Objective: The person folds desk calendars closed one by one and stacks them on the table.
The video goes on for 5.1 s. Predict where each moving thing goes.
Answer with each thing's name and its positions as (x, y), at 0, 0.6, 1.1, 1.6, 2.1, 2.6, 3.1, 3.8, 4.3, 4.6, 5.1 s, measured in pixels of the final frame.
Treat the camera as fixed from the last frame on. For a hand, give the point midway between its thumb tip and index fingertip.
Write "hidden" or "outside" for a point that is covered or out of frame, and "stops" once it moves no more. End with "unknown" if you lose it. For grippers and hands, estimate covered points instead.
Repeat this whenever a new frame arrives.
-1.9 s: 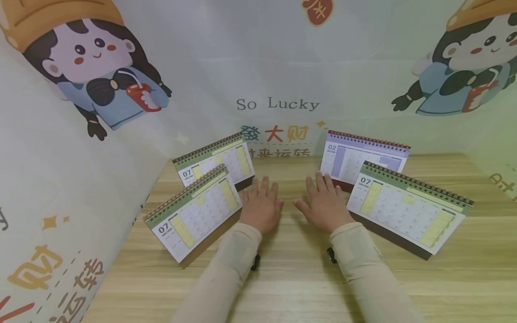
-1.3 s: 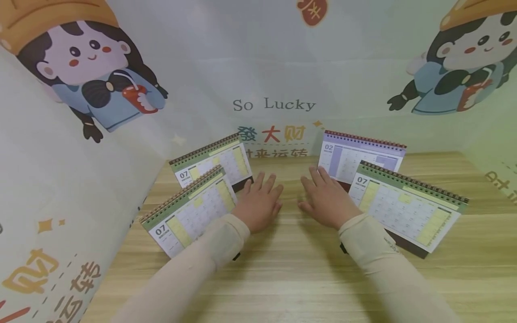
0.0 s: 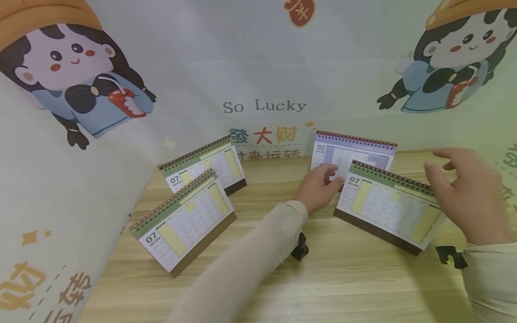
green desk calendar with brown 2027 cover: (392, 207) (394, 208) (394, 208) (394, 207) (393, 207) (391, 205) (388, 203) stops
left hand: (329, 172) (340, 176) (340, 178) (340, 179) (339, 180) (336, 182) (335, 185) (335, 190) (335, 190) (336, 192) (337, 199)
right hand: (413, 158) (422, 190) (419, 203) (414, 205) (410, 201) (406, 201) (402, 196) (396, 185) (406, 190) stops

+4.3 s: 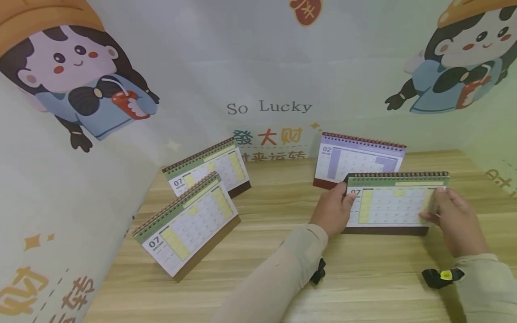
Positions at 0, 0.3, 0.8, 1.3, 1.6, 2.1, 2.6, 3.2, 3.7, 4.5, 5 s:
left hand: (341, 193) (342, 195) (344, 202) (347, 206) (348, 210) (350, 212) (350, 212) (351, 214) (348, 217) (348, 215) (352, 193)
right hand: (416, 193) (416, 194) (417, 191) (410, 186) (403, 180) (401, 175) (403, 177) (406, 183) (405, 175) (402, 180) (406, 184)

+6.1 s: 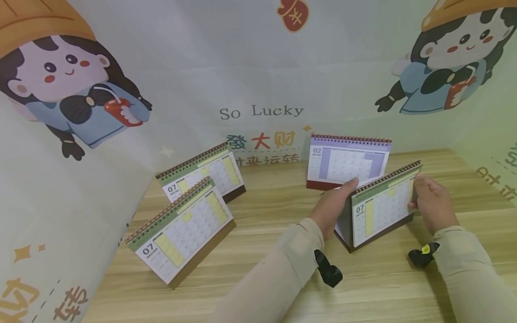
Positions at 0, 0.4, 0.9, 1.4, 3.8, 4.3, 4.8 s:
green desk calendar with brown 2027 cover: (385, 206) (385, 206) (386, 208) (386, 208) (397, 211) (395, 210) (387, 209)
left hand: (346, 179) (349, 185) (356, 188) (349, 199) (351, 201) (350, 191) (349, 193)

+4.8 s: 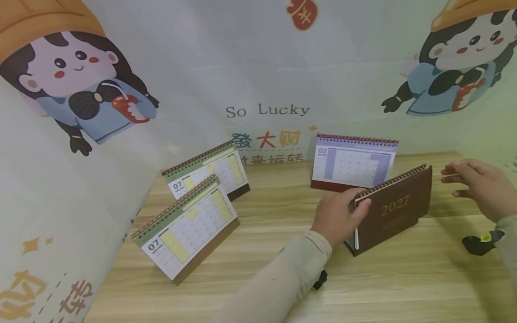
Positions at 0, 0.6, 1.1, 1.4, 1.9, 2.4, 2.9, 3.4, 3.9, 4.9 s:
green desk calendar with brown 2027 cover: (393, 210) (391, 210) (390, 210) (390, 210) (389, 210) (388, 207) (393, 180) (349, 180) (331, 180) (302, 194)
left hand: (354, 193) (354, 193) (354, 198) (355, 209) (351, 207) (350, 203) (348, 183) (309, 171) (295, 188) (265, 187)
right hand: (420, 165) (391, 165) (388, 180) (386, 184) (384, 185) (386, 179) (391, 155) (357, 174) (342, 175) (315, 180)

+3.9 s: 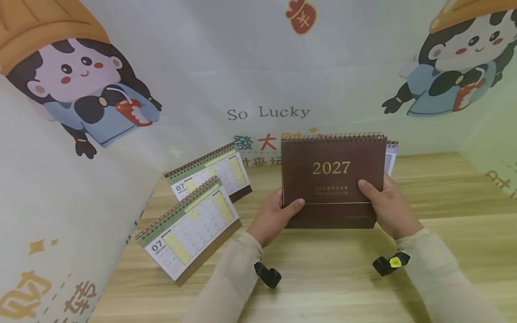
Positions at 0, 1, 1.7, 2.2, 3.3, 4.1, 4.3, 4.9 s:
green desk calendar with brown 2027 cover: (332, 181) (303, 195) (299, 214) (299, 223) (300, 231) stops
left hand: (296, 189) (266, 188) (261, 203) (262, 213) (264, 224) (278, 202) (282, 203) (281, 208)
right hand: (342, 176) (315, 181) (313, 199) (311, 212) (316, 222) (301, 203) stops

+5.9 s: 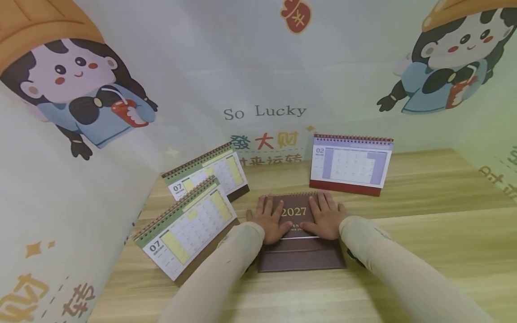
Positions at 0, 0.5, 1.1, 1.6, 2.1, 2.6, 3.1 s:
green desk calendar with brown 2027 cover: (299, 231) (299, 231) (299, 230) (299, 231) (301, 229) (300, 230) (314, 229)
left hand: (279, 207) (279, 207) (279, 207) (272, 204) (263, 203) (256, 205) (266, 202)

